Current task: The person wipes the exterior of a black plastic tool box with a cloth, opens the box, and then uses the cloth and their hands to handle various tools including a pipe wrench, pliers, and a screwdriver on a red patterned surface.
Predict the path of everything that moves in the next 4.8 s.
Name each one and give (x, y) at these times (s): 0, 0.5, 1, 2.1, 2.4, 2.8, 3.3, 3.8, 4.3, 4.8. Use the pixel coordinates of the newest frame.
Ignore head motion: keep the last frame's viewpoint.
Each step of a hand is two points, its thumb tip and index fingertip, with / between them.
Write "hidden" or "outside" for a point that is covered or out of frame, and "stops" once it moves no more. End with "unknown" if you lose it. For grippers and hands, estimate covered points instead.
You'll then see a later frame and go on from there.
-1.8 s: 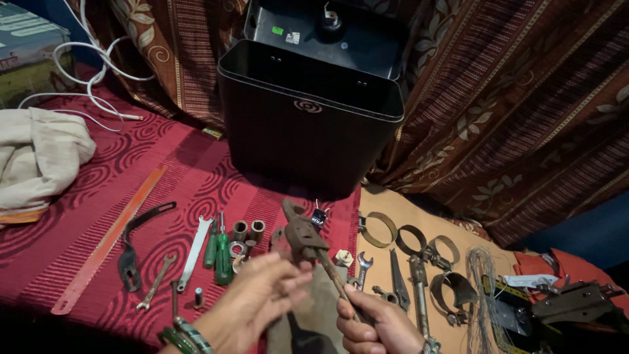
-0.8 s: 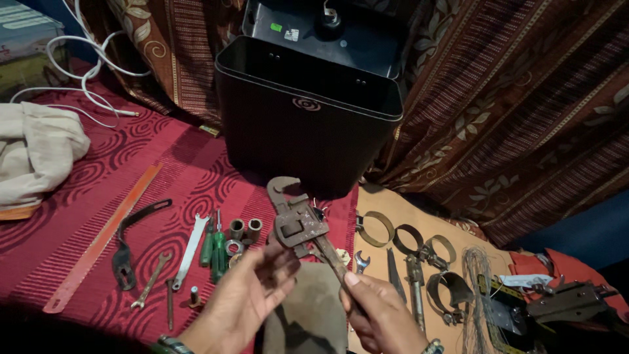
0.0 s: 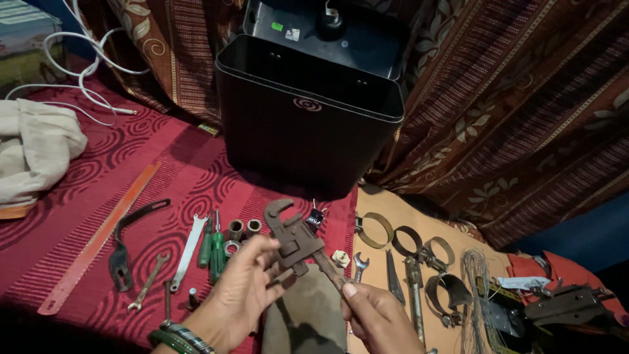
rusty pipe wrench: (314, 256) (317, 256) (318, 254) (329, 256) (330, 264) (338, 310) (331, 302) (334, 281) (330, 265) (303, 304)
left hand: (276, 236)/(280, 245) (288, 243)/(274, 240) (302, 235)/(269, 235) (306, 241)/(289, 243) (311, 264)/(290, 273) (296, 288)/(294, 304) (241, 253)/(239, 250) (352, 295)/(348, 311) (343, 272)/(334, 283) (303, 320)/(292, 336)
right hand: (350, 287)/(348, 317) (352, 288)/(351, 318) (355, 286)/(351, 315) (362, 290)/(359, 317) (368, 289)/(369, 320) (373, 325)/(382, 351) (363, 325)/(365, 344) (357, 316)/(344, 324) (378, 340)/outside (392, 345)/(394, 337)

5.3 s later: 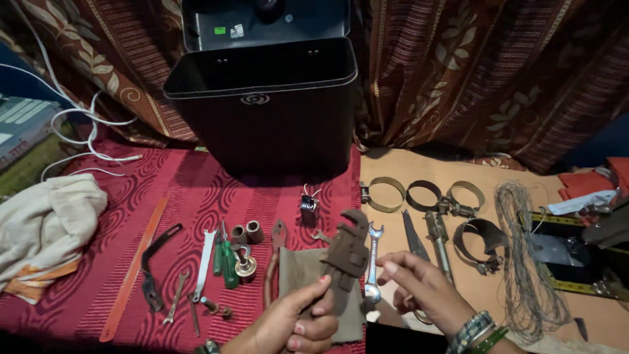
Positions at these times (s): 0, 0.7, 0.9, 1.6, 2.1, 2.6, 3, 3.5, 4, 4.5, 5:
rusty pipe wrench: (334, 278) (338, 267) (325, 260) (213, 274) (231, 250) (290, 242) (277, 245) (330, 203) (332, 173) (322, 209) (314, 217)
grey folded cloth: (307, 275) (307, 275) (307, 275) (276, 300) (146, 296) (274, 257) (159, 246) (314, 211) (243, 216) (289, 246) (310, 262)
left hand: (326, 282)/(315, 313) (329, 277)/(320, 313) (318, 270)/(307, 308) (211, 278)/(199, 324) (219, 243)/(214, 293) (271, 253)/(264, 298) (269, 244)/(266, 288) (282, 231)/(296, 253) (312, 217)/(316, 214) (298, 174)/(299, 190) (278, 168)/(286, 180)
right hand: (391, 265)/(382, 267) (353, 273)/(345, 271) (365, 272)/(359, 279) (284, 328)/(295, 281) (291, 208)/(298, 200) (343, 203)/(340, 189) (275, 200)/(291, 193) (396, 175)/(372, 181) (331, 193)/(324, 194) (334, 222)/(323, 190) (336, 240)/(333, 216)

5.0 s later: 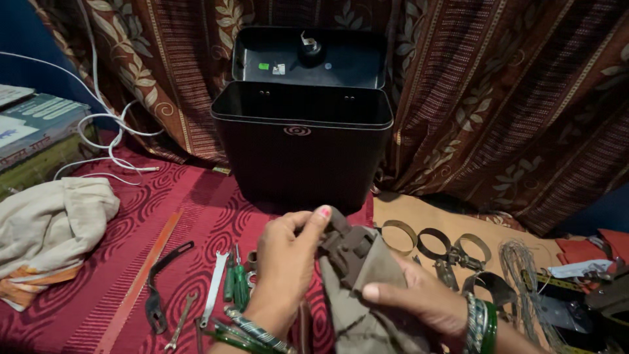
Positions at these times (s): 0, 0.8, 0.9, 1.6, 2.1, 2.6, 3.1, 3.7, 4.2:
rusty pipe wrench: (352, 261) (281, 268) (282, 262) (326, 248) (342, 246) (342, 245) (346, 245) (347, 245) (345, 250)
grey folded cloth: (371, 310) (324, 325) (341, 321) stops
left hand: (328, 209)/(328, 221) (214, 221)/(229, 229) (210, 222)/(226, 229) (309, 199)/(308, 213) (344, 211)/(326, 211) (342, 205)/(323, 205) (345, 208)/(323, 202) (344, 210)/(332, 204) (269, 236)/(267, 261)
right hand: (374, 287)/(363, 261) (347, 336)/(350, 295) (359, 306)/(347, 292) (355, 291)/(353, 301) (362, 291)/(364, 301) (364, 288)/(363, 297) (366, 287)/(364, 293) (367, 289)/(367, 297) (366, 290)/(363, 303)

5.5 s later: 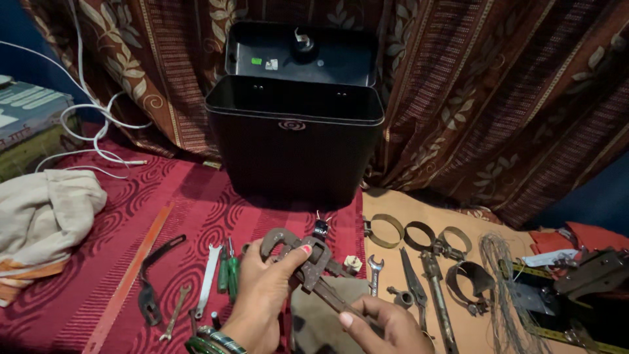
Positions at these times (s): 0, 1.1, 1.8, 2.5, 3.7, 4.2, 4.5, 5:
rusty pipe wrench: (316, 279) (341, 267) (367, 259) (373, 254) (366, 281) (346, 287) (338, 278) (334, 293)
left hand: (306, 245)/(299, 242) (302, 226)/(304, 229) (281, 232)/(290, 240) (254, 225)/(284, 233) (278, 231)/(316, 241) (212, 257)/(259, 267) (189, 258)/(239, 268) (239, 201)/(245, 207)
right hand: (345, 319)/(349, 330) (373, 288)/(374, 286) (405, 277)/(410, 278) (408, 277)/(410, 276) (395, 308)/(396, 305) (377, 318)/(385, 312) (364, 311)/(374, 309) (366, 316)/(373, 318)

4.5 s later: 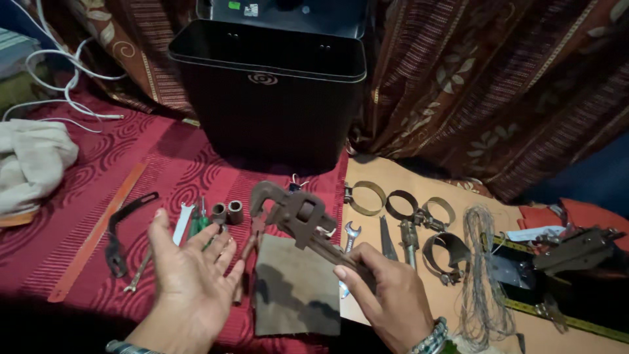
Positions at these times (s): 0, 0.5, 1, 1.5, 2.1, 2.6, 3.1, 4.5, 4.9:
rusty pipe wrench: (314, 238) (313, 253) (329, 142) (289, 63) hidden hidden hidden hidden hidden
black plastic tool box: (268, 90) (268, 90) (274, 89) (279, 105) (280, 101) (281, 102) (283, 99) (282, 103) (279, 103)
red-handled pliers: (251, 248) (251, 248) (251, 248) (251, 248) (251, 248) (251, 248) (251, 248) (246, 236) (242, 228)
left hand: (156, 209)/(216, 224) (212, 153)/(220, 160) (255, 94)/(235, 41) (242, 104)/(234, 98) (234, 106)/(225, 98) (234, 105)/(226, 98) (240, 107)/(233, 100) (236, 106)/(228, 100) (230, 105)/(227, 100)
right hand: (338, 270)/(349, 269) (343, 277)/(350, 279) (349, 170)/(356, 177) (317, 67)/(327, 63) (311, 116)/(317, 116) (324, 131)/(327, 128) (298, 63)/(302, 86) (227, 277)/(267, 222) (233, 253)/(263, 209)

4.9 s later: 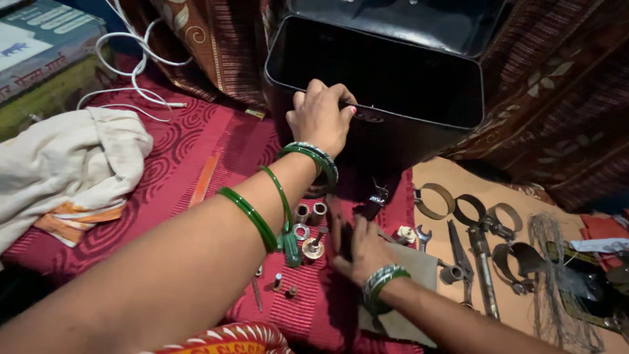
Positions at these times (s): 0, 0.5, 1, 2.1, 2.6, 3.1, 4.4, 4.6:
black plastic tool box: (371, 100) (376, 103) (379, 101) (377, 88) (373, 87) (373, 87) (374, 85) (371, 81)
metal tap spindle with round knob: (313, 247) (319, 250) (371, 210) hidden hidden hidden hidden hidden
pair of short metal pipe couplings: (311, 212) (311, 212) (311, 212) (311, 212) (311, 212) (316, 204) (398, 78) (386, 112)
left hand: (355, 111)/(351, 104) (356, 115)/(354, 107) (356, 112)/(352, 109) (349, 104)/(347, 100) (338, 110)/(345, 101) (328, 208)/(321, 169) (416, 69)/(431, 41) (398, 109)/(406, 95)
right hand: (334, 261)/(361, 215) (316, 267)/(319, 225) (364, 227)/(365, 203) (398, 114)/(394, 104) (428, 62)/(429, 31) (435, 67)/(438, 34) (438, 72)/(442, 37) (437, 72)/(442, 36)

